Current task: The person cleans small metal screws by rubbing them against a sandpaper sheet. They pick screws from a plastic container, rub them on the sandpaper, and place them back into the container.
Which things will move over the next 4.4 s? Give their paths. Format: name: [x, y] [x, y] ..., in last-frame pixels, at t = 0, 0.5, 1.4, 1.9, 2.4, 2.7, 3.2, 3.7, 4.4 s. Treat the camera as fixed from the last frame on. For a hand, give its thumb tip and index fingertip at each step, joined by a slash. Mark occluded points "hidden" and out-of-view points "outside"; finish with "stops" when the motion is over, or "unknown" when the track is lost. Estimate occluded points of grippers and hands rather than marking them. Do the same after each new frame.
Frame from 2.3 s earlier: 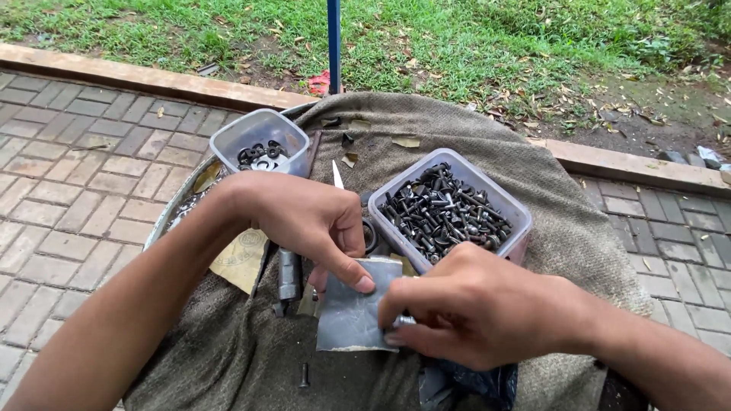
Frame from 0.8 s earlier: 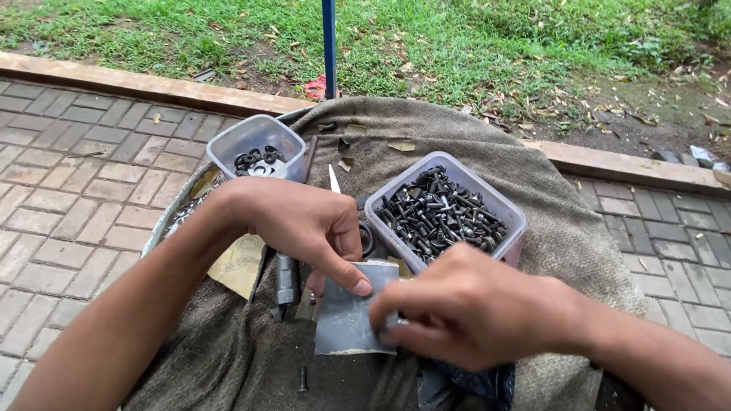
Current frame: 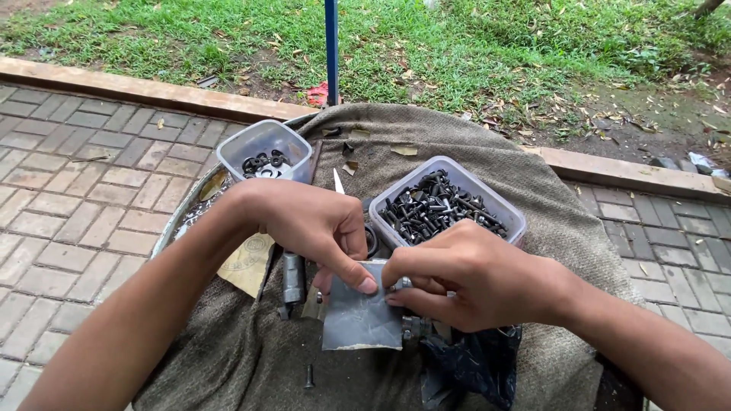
small metal screw: [401, 284] [390, 290] [399, 284] [396, 291] [396, 292] [393, 293] [399, 283] [398, 299] [391, 315]
left hand: [363, 295]/[330, 295] [358, 297]/[327, 295] [354, 296]/[311, 293] [361, 298]/[321, 292] [361, 300]/[324, 299] [360, 294]/[321, 293] [362, 297]/[324, 294] [359, 306]/[328, 299] [358, 301]/[328, 300]
right hand: [397, 300]/[397, 293] [398, 297]/[387, 293] [391, 294]/[404, 278] [405, 304]/[394, 294] [401, 302]/[403, 291] [398, 303]/[392, 294] [399, 294]/[394, 292] [402, 314]/[393, 304] [393, 333]/[389, 329]

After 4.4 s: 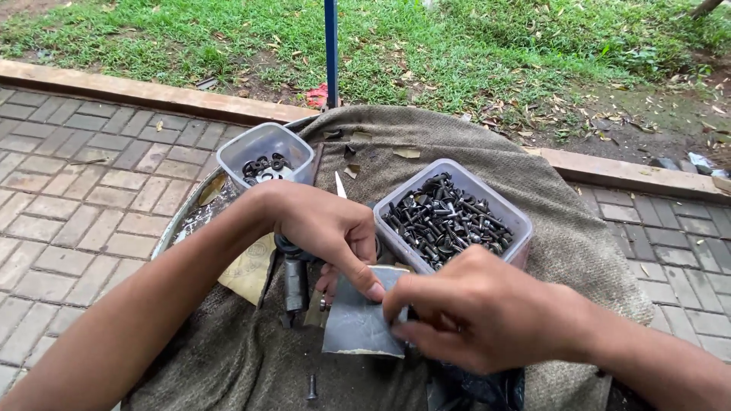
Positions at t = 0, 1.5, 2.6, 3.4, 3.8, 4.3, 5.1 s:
small metal screw: [402, 316] [399, 277] [401, 280] [402, 293] [396, 328] [396, 332] [401, 318]
right hand: [403, 334]/[400, 330] [405, 288]/[403, 284] [401, 292]/[402, 289] [399, 305]/[400, 304] [397, 339]/[398, 338] [400, 341]/[400, 339] [398, 325]/[402, 323]

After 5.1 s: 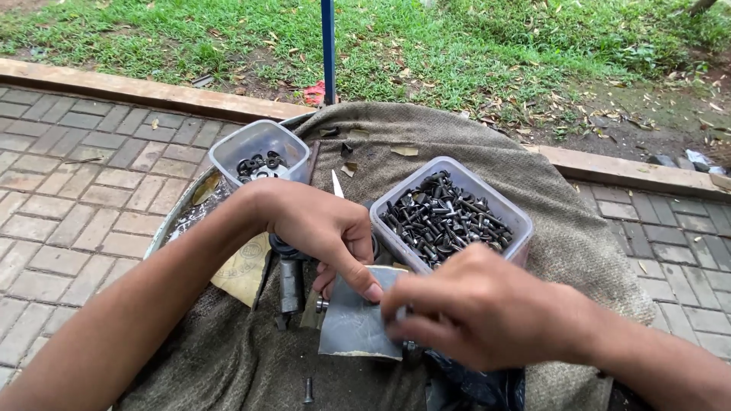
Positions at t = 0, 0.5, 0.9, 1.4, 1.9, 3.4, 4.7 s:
small metal screw: [401, 314] [400, 306] [404, 281] [403, 297] hidden [425, 254] [397, 308]
right hand: [398, 322]/[402, 319] [397, 320]/[396, 322] [395, 294]/[405, 293] [393, 311]/[406, 313] [392, 324]/[400, 331] [421, 231]/[429, 268] [401, 314]/[396, 303]

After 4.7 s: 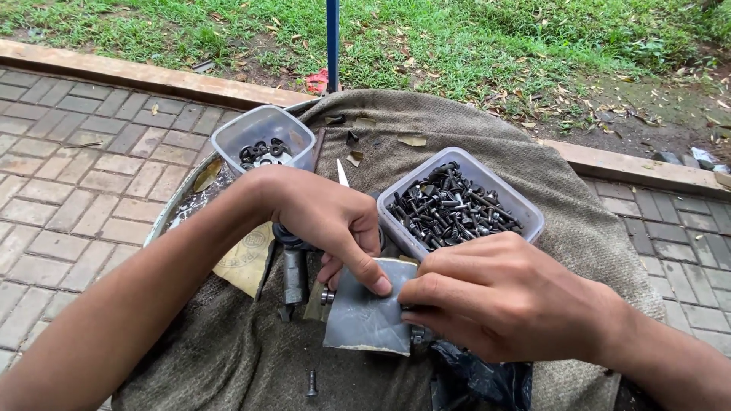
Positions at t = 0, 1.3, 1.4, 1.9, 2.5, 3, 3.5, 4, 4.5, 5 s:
small metal screw: [408, 307] [411, 278] [409, 325] [410, 325] [415, 322] [413, 331] [412, 304] [415, 276] [419, 280] [414, 322]
right hand: [412, 314]/[407, 303] [402, 283]/[409, 280] [397, 334]/[398, 323] [397, 333]/[404, 327] [396, 330]/[408, 327] [402, 339]/[409, 336] [401, 314]/[411, 317] [407, 276]/[425, 286] [399, 292]/[419, 293] [395, 328]/[421, 330]

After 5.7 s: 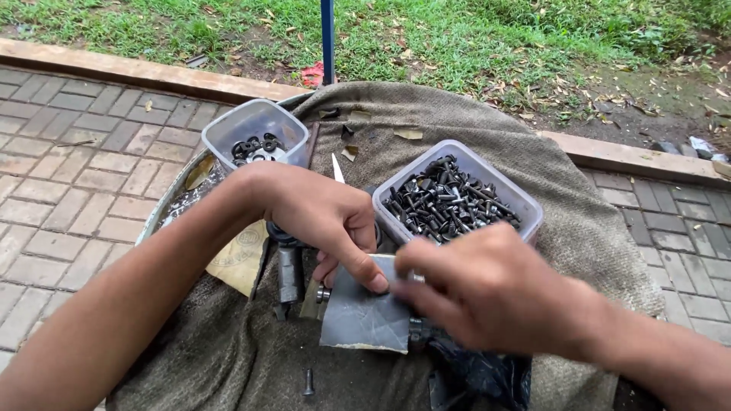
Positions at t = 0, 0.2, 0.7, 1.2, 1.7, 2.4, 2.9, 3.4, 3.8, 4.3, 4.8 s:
small metal screw: [412, 276] [414, 273] [408, 306] [402, 344] [408, 295] [411, 266] [414, 280] [410, 301] [411, 285] [409, 271] [410, 266]
right hand: [401, 283]/[417, 287] [400, 275]/[420, 284] [397, 323]/[411, 326] [397, 350]/[419, 351] [397, 305]/[411, 310] [402, 275]/[416, 279] [401, 290]/[419, 296] [405, 314]/[405, 319] [395, 297]/[414, 307] [404, 274]/[419, 282] [402, 270]/[421, 275]

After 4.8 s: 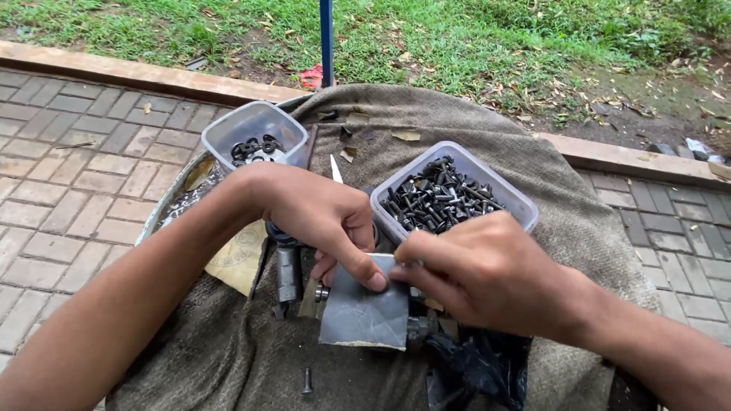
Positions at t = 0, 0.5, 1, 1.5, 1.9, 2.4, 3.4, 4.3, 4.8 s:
small metal screw: [409, 264] [398, 293] hidden hidden hidden hidden hidden [399, 250] [404, 245]
handful of dark screws: hidden hidden hidden [456, 311] [456, 294] [456, 275] [460, 277] [467, 243] [456, 241]
right hand: [400, 267]/[419, 272] [405, 299]/[401, 295] [405, 307]/[396, 293] [394, 327]/[401, 317] [398, 289]/[408, 280] [394, 272]/[409, 270] [399, 270]/[407, 267] [400, 260]/[404, 254] [422, 264]/[425, 243]

